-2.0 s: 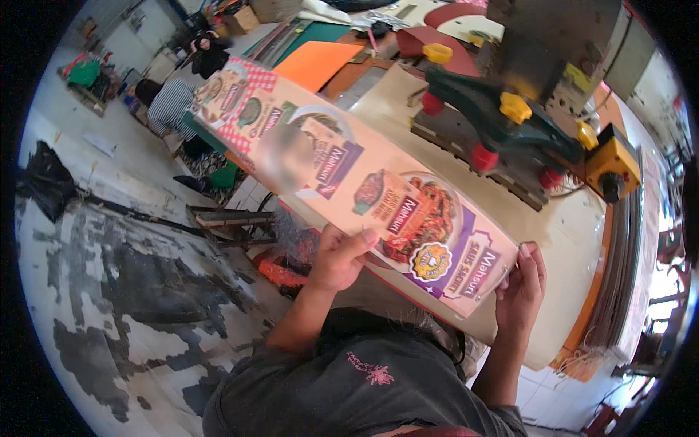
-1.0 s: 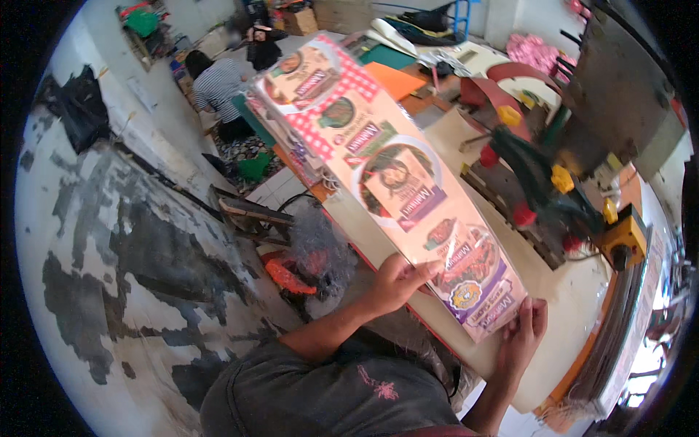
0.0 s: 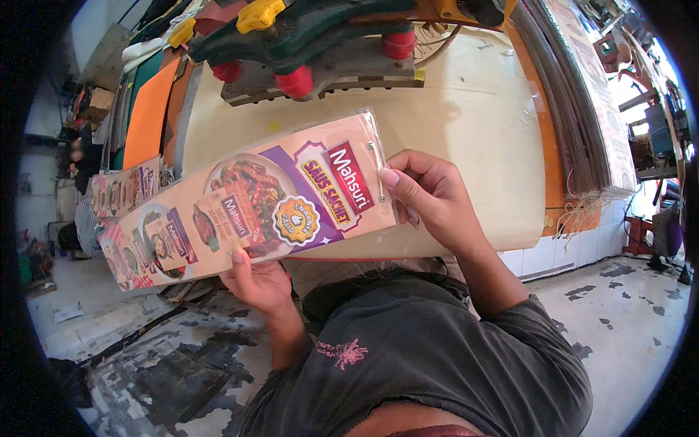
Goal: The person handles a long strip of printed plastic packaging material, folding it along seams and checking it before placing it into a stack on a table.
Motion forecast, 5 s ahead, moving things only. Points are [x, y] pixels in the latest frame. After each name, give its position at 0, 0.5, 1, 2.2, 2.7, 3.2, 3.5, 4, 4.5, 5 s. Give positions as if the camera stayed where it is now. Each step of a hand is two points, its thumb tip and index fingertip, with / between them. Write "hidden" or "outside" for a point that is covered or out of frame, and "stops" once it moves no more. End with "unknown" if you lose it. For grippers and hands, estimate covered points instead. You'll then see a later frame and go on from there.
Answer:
long printed Mahsuri packaging strip: [176, 237] [214, 358] [228, 328] [263, 348] [274, 286] [303, 289] [311, 277] [319, 270] stops
left hand: [230, 258]/[215, 229] [216, 302]/[206, 268] [261, 268]/[238, 242] [278, 266]/[258, 250] [280, 221]/[264, 203] [308, 229]/[292, 208] [316, 232]/[296, 202] [317, 230]/[301, 199] [317, 226]/[303, 197] [321, 234]/[301, 201]
right hand: [387, 173]/[381, 186] [381, 177]/[367, 193] [369, 189]/[357, 167] [351, 206]/[337, 190] [367, 192]/[352, 168] [372, 201]/[351, 163] [376, 192]/[353, 162] [382, 184]/[355, 157] stops

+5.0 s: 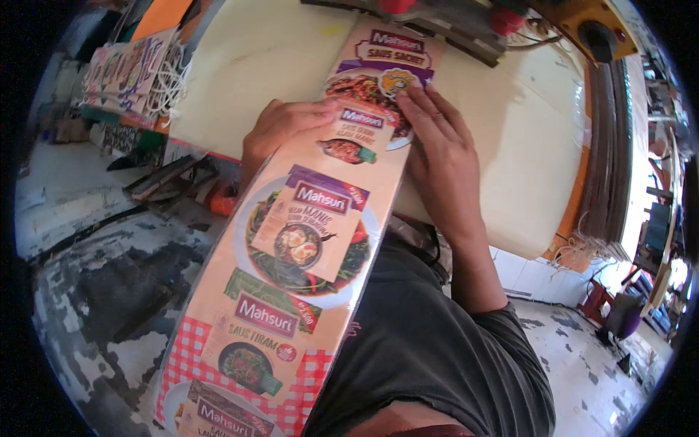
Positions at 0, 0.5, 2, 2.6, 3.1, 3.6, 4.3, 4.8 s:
long printed Mahsuri packaging strip: [320, 203] [314, 202] [317, 199] [318, 200] [315, 201] [314, 199] [237, 207] [285, 103]
left hand: [335, 163]/[329, 118] [332, 161]/[325, 114] [329, 158]/[326, 114] [330, 154]/[328, 114] [324, 148]/[324, 114] [328, 156]/[322, 116] [273, 146]/[277, 96] [290, 89]/[381, 68]
right hand: [421, 137]/[406, 96] [417, 136]/[404, 93] [412, 139]/[404, 95] [412, 140]/[405, 94] [410, 137]/[403, 95] [409, 138]/[402, 95] [385, 184]/[392, 136] [377, 196]/[421, 96]

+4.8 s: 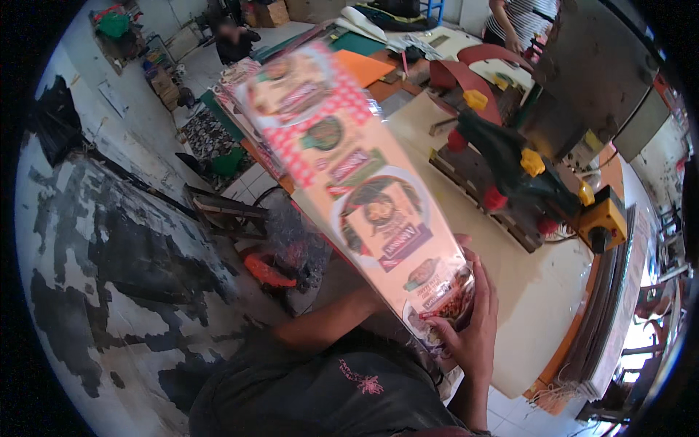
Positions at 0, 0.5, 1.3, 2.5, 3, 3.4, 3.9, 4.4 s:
long printed Mahsuri packaging strip: [398, 236] [413, 228] [289, 249] [349, 296] [341, 298] [339, 306] [357, 310] [358, 314]
left hand: [407, 230]/[461, 238] [425, 255]/[473, 237] [234, 177]/[247, 170] [398, 273]/[387, 264] [390, 277]/[384, 266] [400, 273]/[393, 267] [408, 260]/[399, 259] [419, 268]/[410, 268]
right hand: [426, 318]/[478, 264] [427, 311]/[480, 262] [426, 322]/[434, 300] [510, 309]/[482, 317] [498, 308]/[484, 303] [493, 299]/[485, 294] [500, 302]/[508, 274] [503, 304]/[513, 277]

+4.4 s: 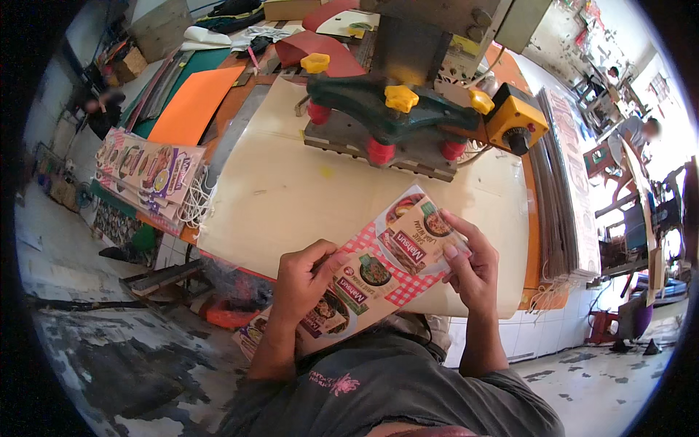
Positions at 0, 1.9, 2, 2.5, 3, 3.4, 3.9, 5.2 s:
long printed Mahsuri packaging strip: [311, 327] [292, 322] [292, 324] [284, 322] [248, 286] [252, 357] [303, 307] [332, 297]
left hand: [344, 254]/[337, 256] [349, 272]/[335, 267] [348, 274]/[334, 269] [334, 270]/[324, 260] [350, 360]/[364, 341] [286, 329]/[296, 302] [328, 282]/[322, 243] [334, 275]/[338, 238]
right hand: [447, 248]/[443, 217] [444, 242]/[438, 256] [443, 244]/[436, 260] [426, 252]/[415, 268] [436, 234]/[417, 240] [431, 227]/[411, 234] [393, 258]/[390, 224] [403, 236]/[391, 207]

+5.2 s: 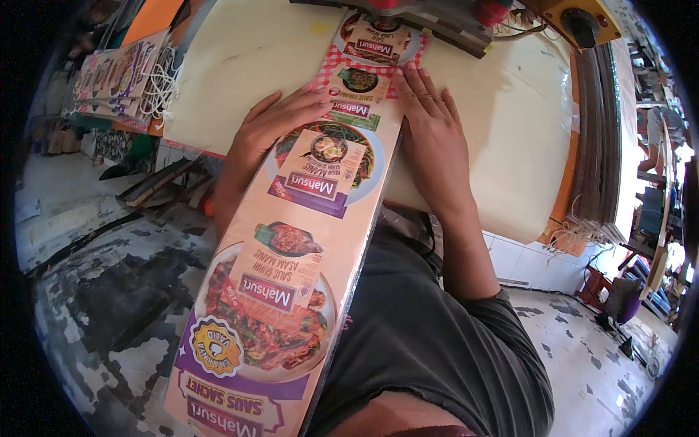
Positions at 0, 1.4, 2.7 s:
left hand: [316, 153]/[325, 106] [317, 176]/[322, 105] [314, 152]/[324, 107]

